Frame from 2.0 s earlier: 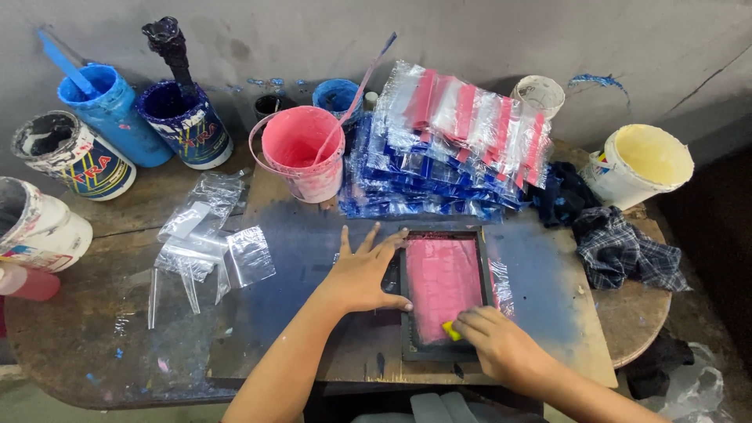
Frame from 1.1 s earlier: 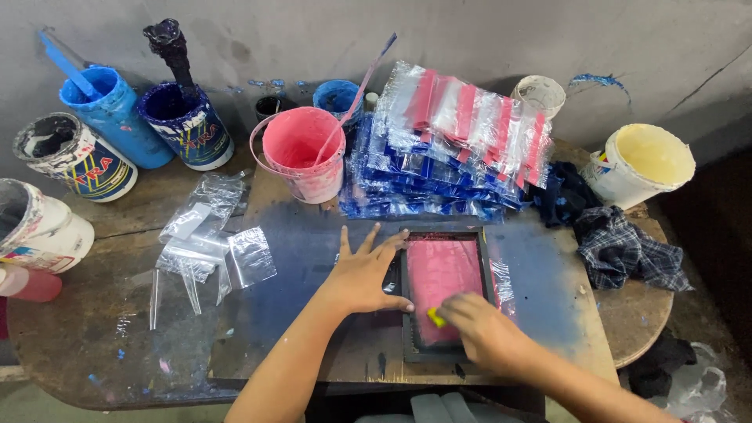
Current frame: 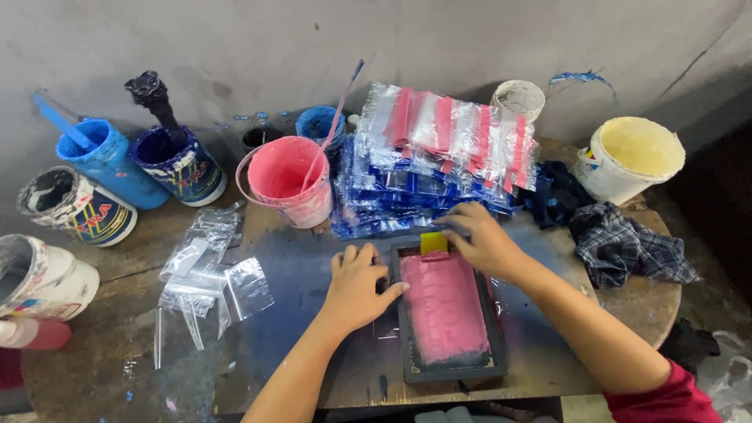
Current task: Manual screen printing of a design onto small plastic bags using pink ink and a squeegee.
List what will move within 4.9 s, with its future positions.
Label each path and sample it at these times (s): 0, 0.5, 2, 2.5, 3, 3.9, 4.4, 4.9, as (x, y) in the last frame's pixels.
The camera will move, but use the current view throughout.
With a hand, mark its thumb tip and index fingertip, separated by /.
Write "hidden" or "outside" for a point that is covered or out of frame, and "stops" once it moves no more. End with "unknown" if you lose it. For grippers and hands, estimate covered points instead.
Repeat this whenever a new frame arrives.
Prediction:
black wooden printing screen with pink ink: (447, 309) (445, 310) (448, 308) (449, 308) (436, 302) (387, 301) (399, 301) (409, 303)
small yellow squeegee: (434, 244) (433, 245) (432, 241) (433, 240) (421, 233) (376, 235) (387, 235) (397, 238)
left hand: (406, 285)/(383, 291) (404, 292)/(381, 305) (401, 289)/(383, 307) (400, 289)/(380, 308) (390, 284)/(374, 302) (344, 278)/(331, 293) (358, 281)/(344, 294) (368, 283)/(355, 293)
right hand: (442, 232)/(439, 227) (495, 269)/(513, 268) (497, 268)/(511, 269) (498, 266)/(510, 269) (499, 268)/(511, 269) (456, 268)/(450, 259) (453, 262)/(449, 256) (451, 258)/(449, 256)

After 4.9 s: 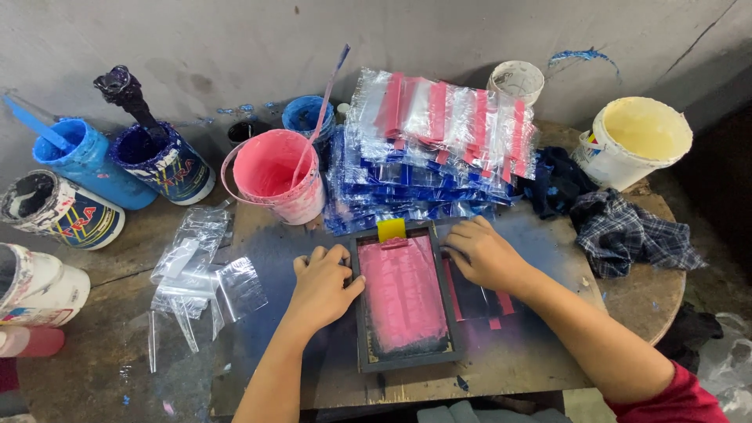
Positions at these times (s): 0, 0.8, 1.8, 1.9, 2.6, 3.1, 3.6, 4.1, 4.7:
small yellow squeegee: (391, 231) (390, 232) (393, 232) (392, 231) (391, 232) (392, 249) (408, 323) (404, 265) (406, 263)
left hand: (362, 279)/(349, 289) (362, 279)/(350, 290) (362, 279)/(349, 286) (362, 279)/(345, 283) (368, 343)/(352, 252) stops
right hand: (447, 250)/(445, 248) (445, 249)/(444, 248) (446, 249)/(445, 247) (446, 246)/(447, 245) (413, 220)/(401, 211) (400, 254)/(397, 247) (423, 337)/(413, 321) (432, 270)/(404, 260) (422, 270)/(412, 262)

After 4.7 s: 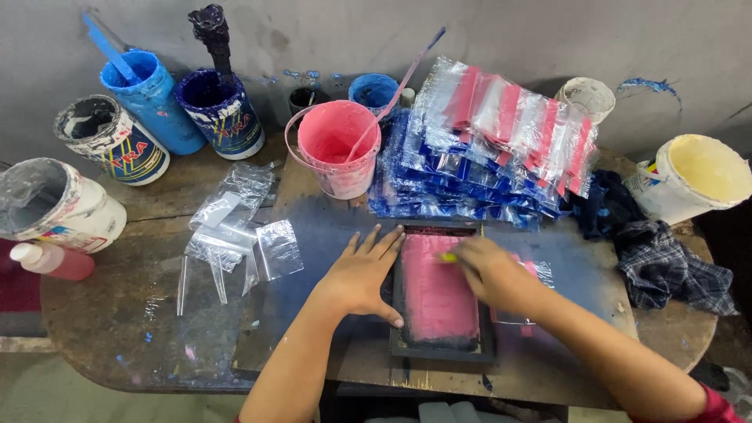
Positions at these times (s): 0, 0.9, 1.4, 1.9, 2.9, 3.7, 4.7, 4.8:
small yellow squeegee: (449, 257) (446, 277) (444, 309) (439, 259) (448, 241) (442, 260) (431, 250) (424, 235)
right hand: (462, 268)/(452, 259) (470, 290)/(449, 277) (475, 321)/(446, 302) (458, 264)/(435, 259) (460, 244)/(451, 237) (462, 269)/(446, 258) (449, 258)/(435, 250) (438, 237)/(428, 231)

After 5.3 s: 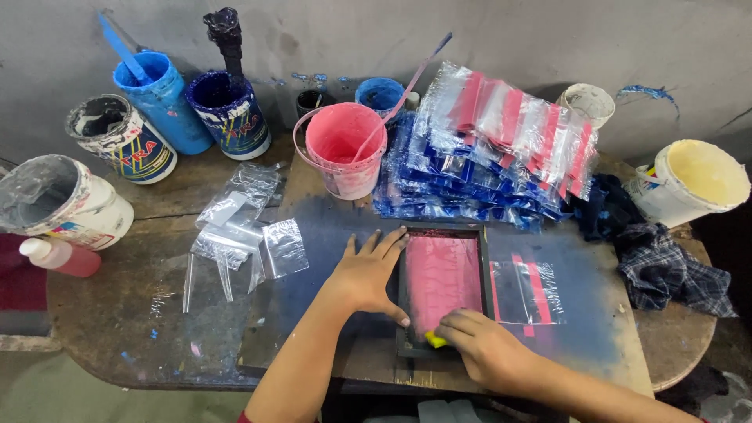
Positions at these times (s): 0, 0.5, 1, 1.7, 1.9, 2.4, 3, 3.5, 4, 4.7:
small yellow squeegee: (436, 338) (459, 241) (462, 338) (441, 314) (454, 292) (448, 301) (436, 235) (442, 332) (427, 245) (453, 254)
right hand: (458, 340)/(435, 331) (468, 244)/(463, 243) (482, 341)/(466, 334) (466, 328)/(441, 309) (475, 298)/(453, 289) (469, 315)/(449, 298) (450, 239)/(436, 231) (471, 339)/(440, 329) (453, 255)/(427, 237) (468, 260)/(455, 252)

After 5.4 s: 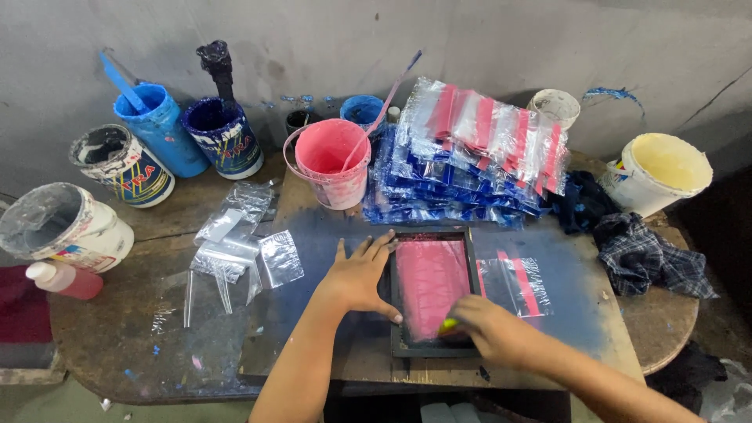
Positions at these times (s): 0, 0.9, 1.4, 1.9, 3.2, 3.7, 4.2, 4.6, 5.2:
black wooden printing screen with pink ink: (436, 293) (436, 293) (437, 297) (439, 291) (402, 286) stops
small yellow squeegee: (449, 324) (433, 231) (432, 231) (431, 226) (397, 223) (399, 225) stops
left hand: (406, 322)/(393, 249) (405, 265)/(386, 274) (404, 262)/(381, 281) (404, 259)/(383, 278) (369, 256)/(350, 275) (365, 255)/(345, 274) (371, 254)/(351, 275) (371, 253)/(351, 274) (373, 271)/(356, 225)
right hand: (461, 327)/(446, 325) (482, 245)/(481, 234) (490, 267)/(488, 248) (492, 267)/(484, 249) (503, 264)/(494, 250) (465, 290)/(446, 275) (465, 286)/(445, 273) (464, 286)/(445, 274) (468, 272)/(451, 265)

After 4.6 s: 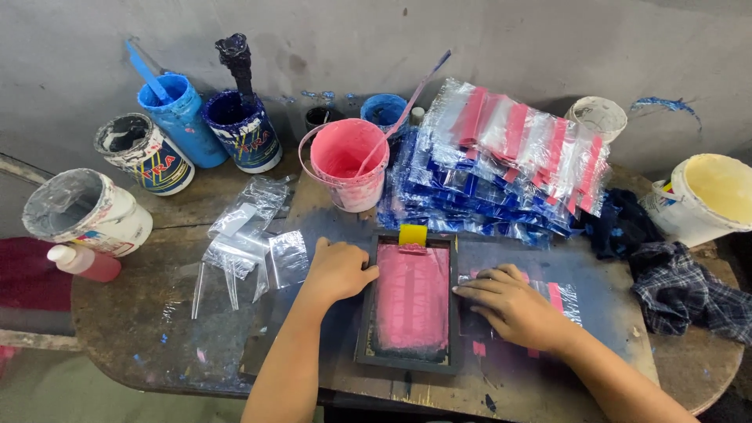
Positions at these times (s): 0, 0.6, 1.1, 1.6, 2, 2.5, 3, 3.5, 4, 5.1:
small yellow squeegee: (412, 237) (413, 239) (413, 239) (408, 244) (404, 282) (417, 264) (412, 313) (410, 247) (404, 341) (417, 322)
left hand: (379, 263)/(357, 284) (379, 283)/(366, 233) (371, 333)/(373, 247) (369, 332)/(374, 248) (370, 332)/(374, 249) (365, 330)/(374, 241) (366, 329)/(375, 243) (369, 330)/(374, 249) (370, 332)/(372, 250) (367, 328)/(374, 241)
right hand: (475, 307)/(456, 292) (481, 293)/(463, 283) (433, 225)/(418, 219) (415, 247)/(406, 239) (417, 298)/(410, 289) (430, 273)/(420, 263) (448, 325)/(410, 307) (427, 250)/(411, 243) (429, 340)/(402, 337) (447, 323)/(416, 324)

